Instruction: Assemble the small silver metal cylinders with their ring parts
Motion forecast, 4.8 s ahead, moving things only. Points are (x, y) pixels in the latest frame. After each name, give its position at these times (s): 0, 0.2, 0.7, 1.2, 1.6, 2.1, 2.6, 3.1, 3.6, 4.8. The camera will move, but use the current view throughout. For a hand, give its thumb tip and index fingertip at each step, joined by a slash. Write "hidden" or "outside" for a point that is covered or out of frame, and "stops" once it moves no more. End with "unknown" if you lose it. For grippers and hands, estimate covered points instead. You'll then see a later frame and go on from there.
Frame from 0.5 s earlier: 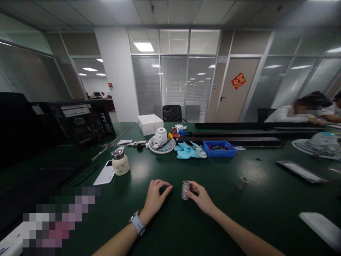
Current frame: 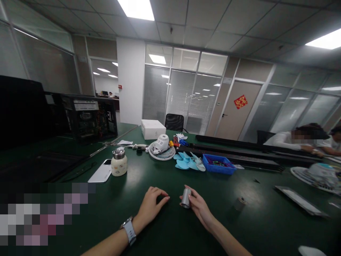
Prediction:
small silver metal cylinder: (186, 198) (190, 197) (243, 203) (246, 209) (249, 215) stops
small silver metal cylinder: (240, 204) (240, 204) (240, 204) (240, 204) (240, 204) (240, 204) (240, 204) (240, 204) (240, 204) (179, 209)
tiny metal ring: hidden hidden hidden hidden hidden (180, 225) (249, 204) (250, 209) hidden hidden
left hand: (169, 198)/(169, 197) (170, 202)/(169, 197) (171, 203)/(170, 197) (171, 203)/(170, 199) (175, 210)/(176, 208) (185, 227)/(182, 233) (167, 200)/(165, 195) (161, 195)/(164, 195) (163, 199)/(166, 199) (172, 203)/(175, 200)
right hand: (190, 195)/(186, 186) (193, 196)/(191, 186) (239, 209)/(239, 201) unknown

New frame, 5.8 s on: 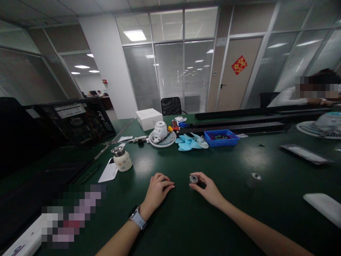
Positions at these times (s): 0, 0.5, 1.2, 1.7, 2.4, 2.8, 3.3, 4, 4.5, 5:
small silver metal cylinder: (254, 180) (254, 180) (254, 180) (254, 180) (254, 180) (254, 180) (254, 180) (254, 180) (254, 178) (204, 179)
small silver metal cylinder: (194, 180) (194, 180) (201, 182) (202, 175) (230, 172) (246, 170) stops
tiny metal ring: (174, 186) (173, 186) (172, 185) (172, 185) (172, 185) (172, 185) (240, 156) (246, 165) hidden hidden
left hand: (174, 187)/(176, 184) (170, 182)/(168, 169) (165, 178)/(166, 170) (175, 189)/(174, 177) (171, 188)/(172, 175) (161, 184)/(163, 174) (162, 184)/(164, 176) (162, 184)/(166, 177) (162, 184)/(166, 177) (171, 181)/(173, 176)
right hand: (191, 185)/(190, 176) (190, 186)/(193, 179) (202, 175)/(193, 176) (202, 173)/(200, 169) unknown

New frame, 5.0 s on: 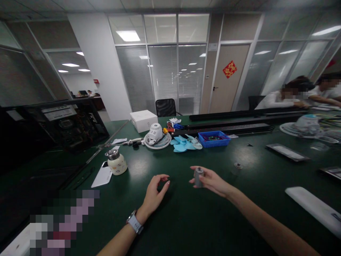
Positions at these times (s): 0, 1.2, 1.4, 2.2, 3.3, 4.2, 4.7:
small silver metal cylinder: (198, 178) (190, 182) (189, 181) (193, 179) (243, 178) (245, 180) (245, 180)
tiny metal ring: hidden (171, 185) (171, 186) (168, 186) (168, 186) (168, 186) (206, 170)
left hand: (167, 183)/(169, 177) (170, 187)/(171, 184) (171, 189)/(170, 183) (165, 180)/(166, 179) (164, 179)/(165, 177) stops
right hand: (199, 177)/(191, 167) (189, 183)/(187, 174) (188, 187)/(187, 176) (194, 173)/(187, 169) (242, 180)/(245, 176) (168, 188)/(167, 180) (208, 171)/(205, 170)

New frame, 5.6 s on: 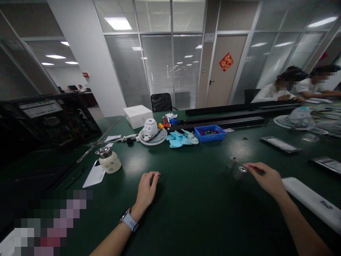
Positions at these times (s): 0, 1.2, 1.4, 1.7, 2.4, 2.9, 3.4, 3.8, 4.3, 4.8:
small silver metal cylinder: (233, 163) (199, 167) (177, 182) (176, 188) (179, 182) (184, 178) (184, 177) (188, 174) (191, 169) (205, 167)
left hand: (157, 175)/(160, 175) (162, 178)/(163, 177) (166, 180)/(168, 176) (168, 180)/(174, 177) (164, 179)/(165, 177) (165, 184)/(166, 180) (160, 177)/(161, 175) (163, 180)/(164, 176) (166, 185)/(165, 176) (166, 182)/(165, 178)
right hand: (246, 167)/(244, 166) (200, 164)/(196, 156) (177, 176)/(174, 165) (174, 183)/(172, 177) (179, 192)/(177, 178) (184, 182)/(182, 172) (180, 182)/(184, 174) (189, 171)/(183, 167) (193, 165)/(190, 163) unknown

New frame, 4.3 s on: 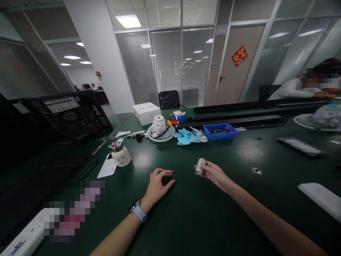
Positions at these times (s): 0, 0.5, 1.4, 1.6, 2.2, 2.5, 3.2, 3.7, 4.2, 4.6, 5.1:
small silver metal cylinder: (254, 174) (254, 174) (254, 174) (254, 174) (254, 174) (254, 174) (253, 174) (190, 181) (185, 192) (196, 176) (194, 178)
small silver metal cylinder: (200, 166) (215, 165) (245, 164) stops
tiny metal ring: hidden hidden (170, 179) (201, 161) (246, 157) (247, 157) hidden hidden hidden hidden hidden
left hand: (174, 181)/(173, 172) (174, 178)/(173, 175) (162, 168)/(165, 168) (162, 168)/(165, 168) (164, 169)/(166, 169) (164, 169)/(166, 169) (165, 170)/(167, 170) (171, 173)/(173, 168) (178, 179)/(180, 179) (174, 179)/(175, 176) (170, 173)/(171, 171)

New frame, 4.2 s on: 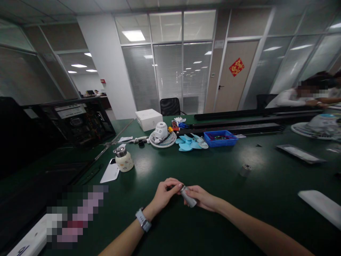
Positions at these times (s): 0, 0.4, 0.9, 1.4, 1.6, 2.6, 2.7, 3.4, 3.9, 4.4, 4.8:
small silver metal cylinder: (188, 196) (198, 181) (196, 183) (197, 179) (198, 178) (199, 180) (207, 177) (252, 179) stops
tiny metal ring: (182, 186) (178, 184) (175, 185) (175, 185) (175, 185) (175, 185) (175, 185) (175, 185) (175, 185) (215, 166) (253, 172)
left hand: (180, 184)/(183, 185) (177, 185)/(177, 182) (172, 178)/(173, 177) (171, 177)/(173, 179) (175, 181)/(175, 180) (176, 186)/(175, 183) (176, 187)/(175, 183) (171, 177)/(173, 177) (162, 173)/(161, 171) stops
right hand: (185, 191)/(179, 194) (195, 186)/(192, 175) (193, 192)/(194, 177) (199, 178)/(192, 174) (200, 176)/(193, 172) (196, 186)/(198, 178) (206, 182)/(208, 174) (253, 183)/(253, 177) (179, 192)/(177, 182) (217, 170)/(215, 166) (255, 176)/(254, 174)

